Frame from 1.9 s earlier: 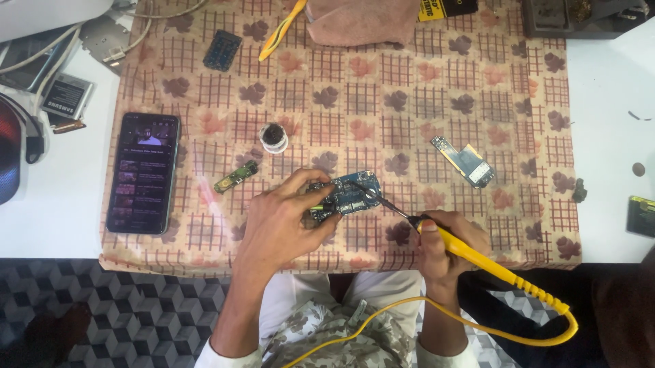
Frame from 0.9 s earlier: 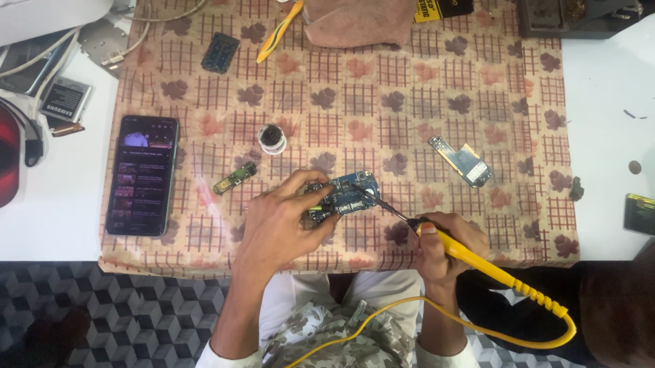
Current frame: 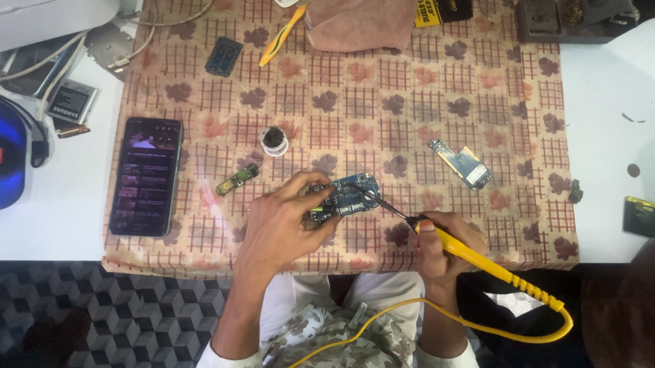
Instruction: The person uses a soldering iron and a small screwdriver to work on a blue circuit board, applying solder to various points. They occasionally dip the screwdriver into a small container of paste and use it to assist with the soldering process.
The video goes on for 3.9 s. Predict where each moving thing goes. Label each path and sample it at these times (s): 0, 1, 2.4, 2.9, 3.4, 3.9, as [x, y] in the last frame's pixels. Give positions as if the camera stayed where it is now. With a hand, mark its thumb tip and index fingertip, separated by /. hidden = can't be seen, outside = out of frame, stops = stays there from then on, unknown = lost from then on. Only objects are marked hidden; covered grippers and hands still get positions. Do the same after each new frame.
right hand: [427, 224]/[423, 219] [430, 223]/[424, 221] [430, 223]/[425, 222] [432, 223]/[428, 219] [436, 222]/[429, 223] [441, 224]/[431, 222]

